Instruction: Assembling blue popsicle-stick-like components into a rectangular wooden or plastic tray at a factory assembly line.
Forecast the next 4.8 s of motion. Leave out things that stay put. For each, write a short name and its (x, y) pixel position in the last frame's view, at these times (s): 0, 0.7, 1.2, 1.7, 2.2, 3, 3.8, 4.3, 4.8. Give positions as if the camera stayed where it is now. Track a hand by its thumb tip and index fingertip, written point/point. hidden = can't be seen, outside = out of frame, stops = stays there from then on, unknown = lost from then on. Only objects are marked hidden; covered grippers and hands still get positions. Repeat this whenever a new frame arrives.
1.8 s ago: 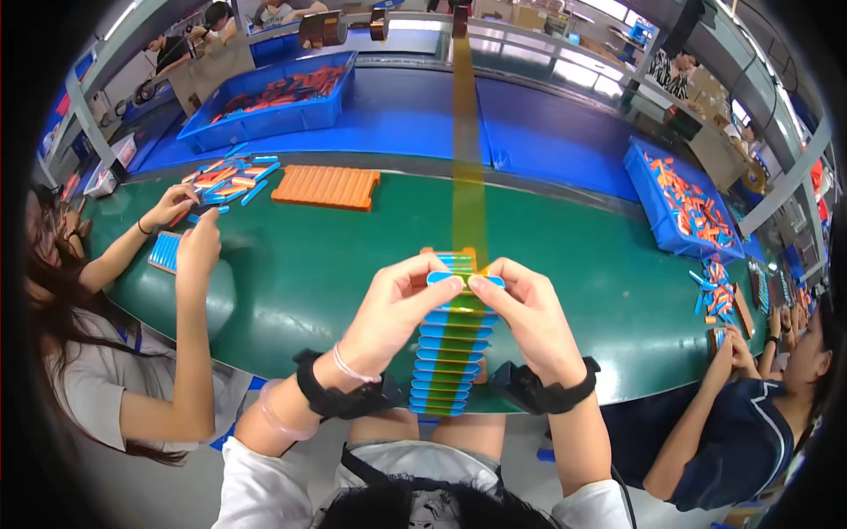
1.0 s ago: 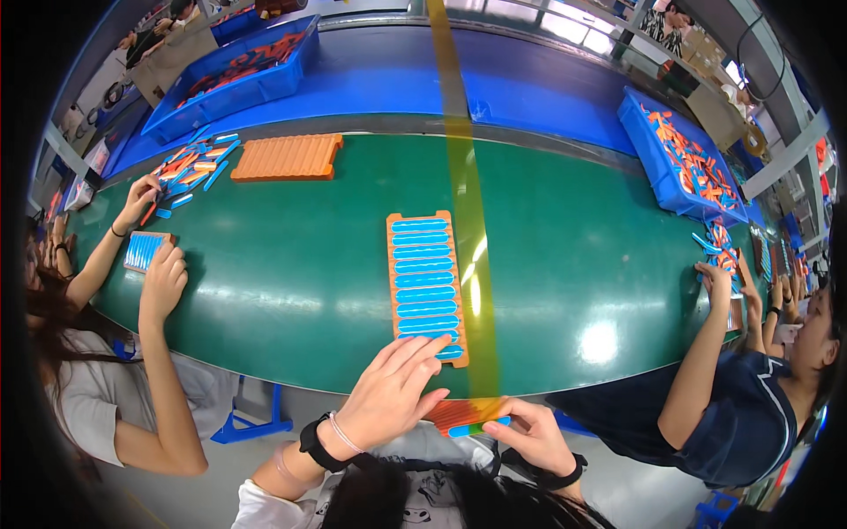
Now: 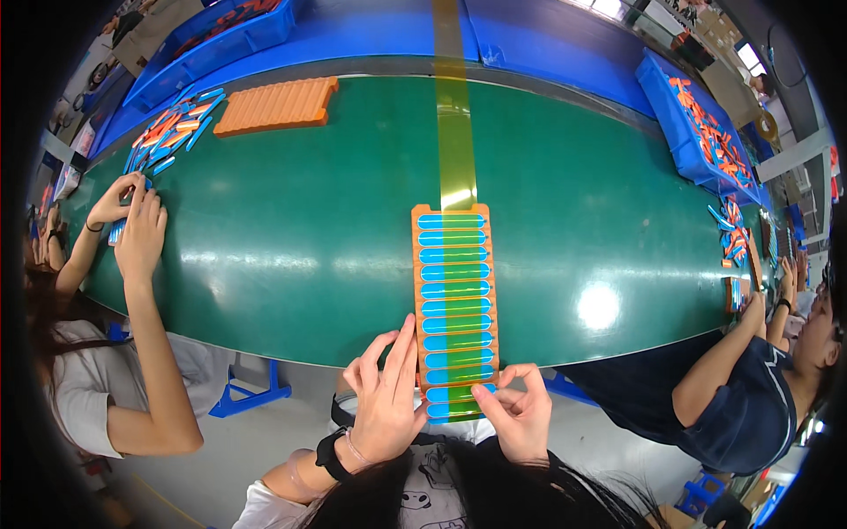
yellow tape strip with blue sticks: (458, 394) (460, 386) (459, 305) (461, 295) (461, 279) (466, 283) (404, 290) stops
orange grooved tray: (454, 294) (458, 290) (458, 290) (458, 290) (458, 290) (458, 290) (590, 154) (613, 123) (613, 123)
orange grooved tray: (122, 225) (122, 225) (122, 225) (122, 225) (122, 225) (122, 225) (122, 225) (267, 216) (315, 214)
left hand: (425, 398)/(414, 337) (424, 396)/(442, 386) (433, 410)/(443, 406) (443, 237)/(434, 199) (459, 121)/(462, 129) (486, 127)/(478, 148) (207, 280)/(191, 251) (232, 287)/(218, 247) (298, 297)/(280, 259)
right hand: (476, 393)/(500, 383) (479, 383)/(507, 375) (525, 354)/(544, 345) (463, 359)/(491, 337) (451, 340)/(481, 304) (529, 216)/(554, 176) (617, 191)/(570, 144) (459, 174)/(484, 178) (411, 214)/(402, 231)

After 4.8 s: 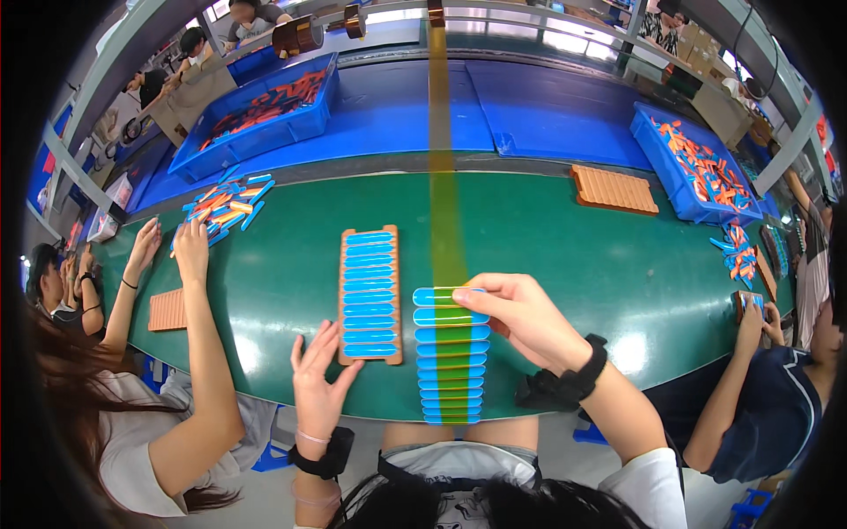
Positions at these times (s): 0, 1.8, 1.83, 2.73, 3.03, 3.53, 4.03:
yellow tape strip with blue sticks: (451, 352) (485, 425) (485, 425) (486, 368) stops
orange grooved tray: (369, 295) (479, 359) stops
left hand: (358, 364)/(343, 332) (453, 447)/(468, 446) (453, 447)/(467, 446) (408, 438)/(410, 431) (283, 315)/(288, 311) (231, 239)/(234, 236) (381, 409)/(385, 400)
right hand: (458, 298)/(451, 310) (502, 435)/(525, 429) (503, 435)/(525, 429) (496, 407)/(518, 401) (496, 404)/(520, 397) (497, 404)/(518, 402) (499, 415)/(518, 407)

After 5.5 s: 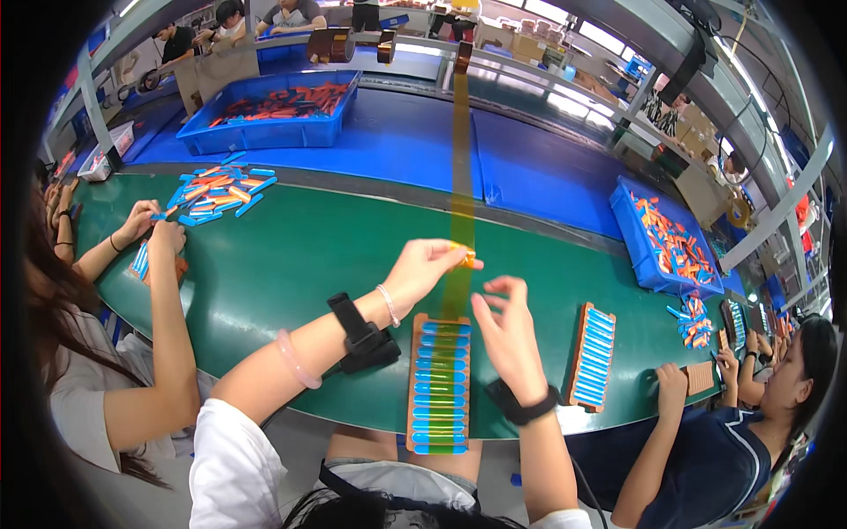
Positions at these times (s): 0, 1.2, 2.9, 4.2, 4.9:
yellow tape strip with blue sticks: (442, 384) (480, 382) (430, 377) (440, 454) (441, 441)
orange grooved tray: (439, 384) (348, 236) (315, 206) stops
orange grooved tray: (592, 357) (591, 358) (446, 337) (437, 344) (449, 365)
left hand: (464, 252)/(472, 263) (313, 246)/(327, 212) (431, 329)/(432, 332) (415, 416)/(410, 368) (405, 435)/(413, 407)
right hand: (474, 300)/(492, 285) (595, 394)/(632, 369) (463, 330)/(454, 335) (459, 447)/(469, 435) (457, 438)/(480, 436)

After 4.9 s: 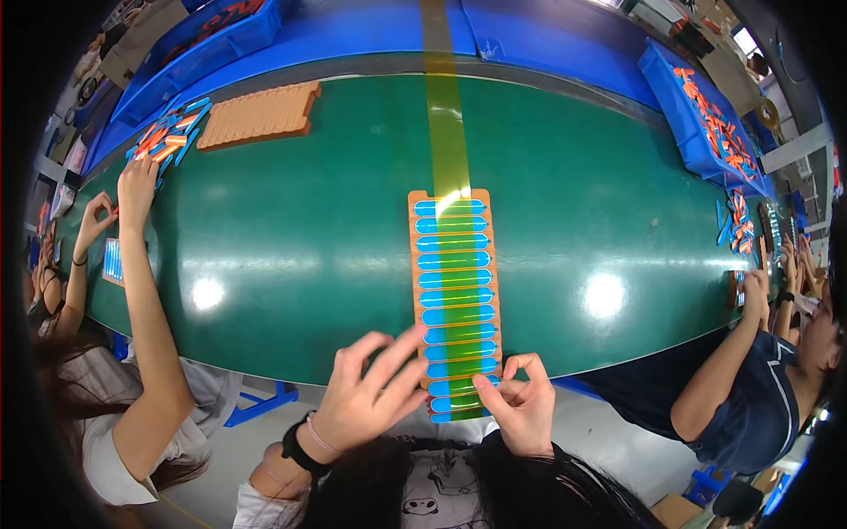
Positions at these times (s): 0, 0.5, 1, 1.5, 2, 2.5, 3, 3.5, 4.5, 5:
yellow tape strip with blue sticks: (461, 377) (455, 297) (457, 298) (451, 284) (454, 284) (403, 303) (376, 306) (401, 301) (430, 303) (430, 303)
orange grooved tray: (454, 288) (452, 290) (452, 290) (452, 290) (452, 290) (468, 302) (450, 287) (593, 156) (647, 135) (647, 135)
left hand: (410, 387)/(413, 354) (419, 407)/(414, 406) (423, 308)/(420, 294) (434, 93)/(436, 95) (441, 129)/(410, 105) (297, 24)/(374, 18) (313, 135)/(373, 143) (366, 183)/(404, 186) unknown
right hand: (477, 382)/(506, 376) (521, 359)/(550, 347) (452, 360)/(492, 343) (445, 345)/(483, 320) (474, 148)/(498, 144) (438, 256)/(477, 182) (407, 282)/(437, 202) (571, 176)/(546, 146) (536, 349)/(531, 319) (536, 350)/(525, 342)

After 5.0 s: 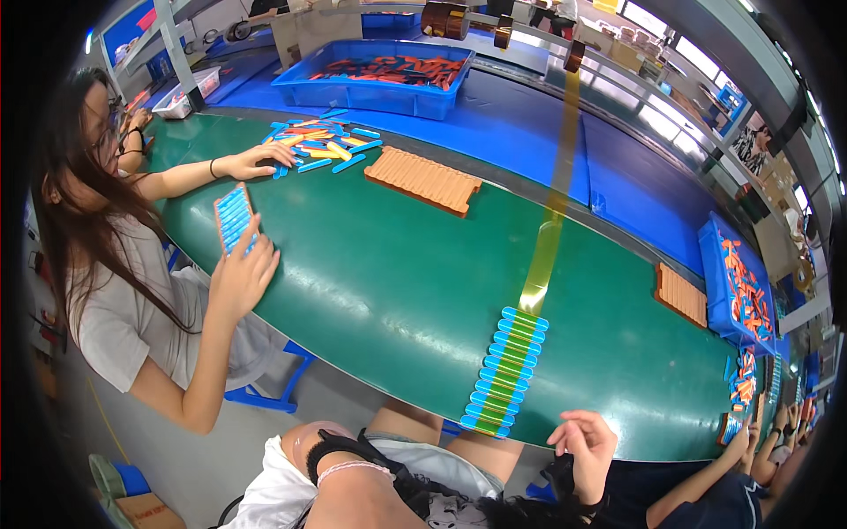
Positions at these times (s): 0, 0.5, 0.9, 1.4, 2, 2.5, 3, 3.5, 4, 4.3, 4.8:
yellow tape strip with blue sticks: (506, 372) (506, 372) (506, 372) (506, 372) (505, 371) (509, 371) (509, 371) (520, 370) (515, 417) (483, 453) (491, 446)
orange grooved tray: (236, 221) (236, 221) (236, 221) (414, 268) (417, 280) (416, 278) (421, 280) (447, 301) (491, 318) (520, 344) (525, 367)
right hand: (569, 424)/(563, 417) (581, 404)/(577, 398) (570, 405)/(565, 398) (582, 366)/(589, 344) (531, 323)/(541, 318) (537, 321)/(531, 328) (536, 321)/(530, 328) (551, 314)/(538, 325) (534, 407)/(534, 411) (496, 456)/(498, 453) (516, 444)/(533, 443)

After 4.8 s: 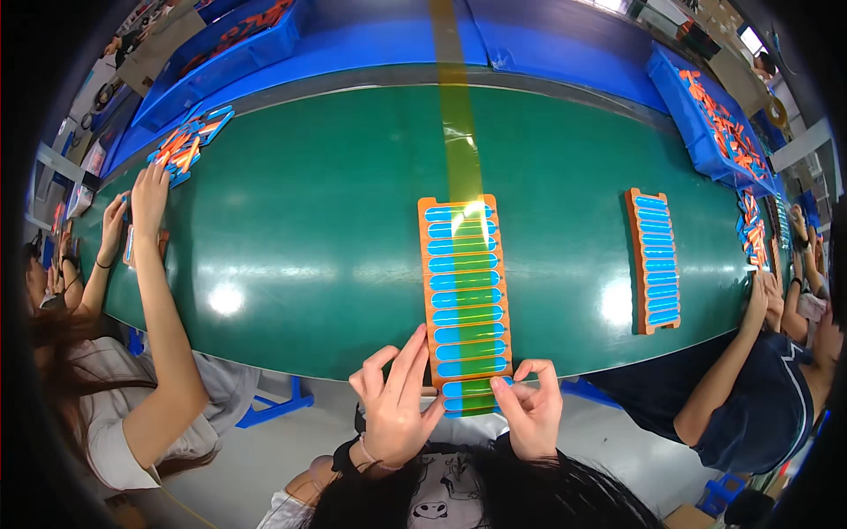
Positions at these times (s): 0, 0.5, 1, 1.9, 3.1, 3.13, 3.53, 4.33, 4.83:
yellow tape strip with blue sticks: (472, 390) (470, 372) (463, 297) (465, 296) (465, 295) (466, 297) (466, 297) (489, 301) (489, 301)
orange grooved tray: (464, 290) (463, 291) (463, 291) (463, 291) (463, 291) (463, 291) (463, 291) (391, 228) (264, 125)
left hand: (440, 393)/(421, 342) (431, 398)/(428, 404) (435, 403)/(440, 405) (382, 262)/(420, 248) (463, 132)/(472, 142) (462, 136)/(470, 146) (451, 75)/(476, 95) (358, 227)/(401, 189) (277, 147)/(274, 107)
right hand: (495, 385)/(516, 376) (490, 382)/(515, 377) (505, 354)/(526, 343) (470, 360)/(494, 343) (457, 251)/(483, 224) (455, 226)/(479, 205) (491, 199)/(513, 163) (606, 305)/(638, 246) (662, 341)/(694, 291)

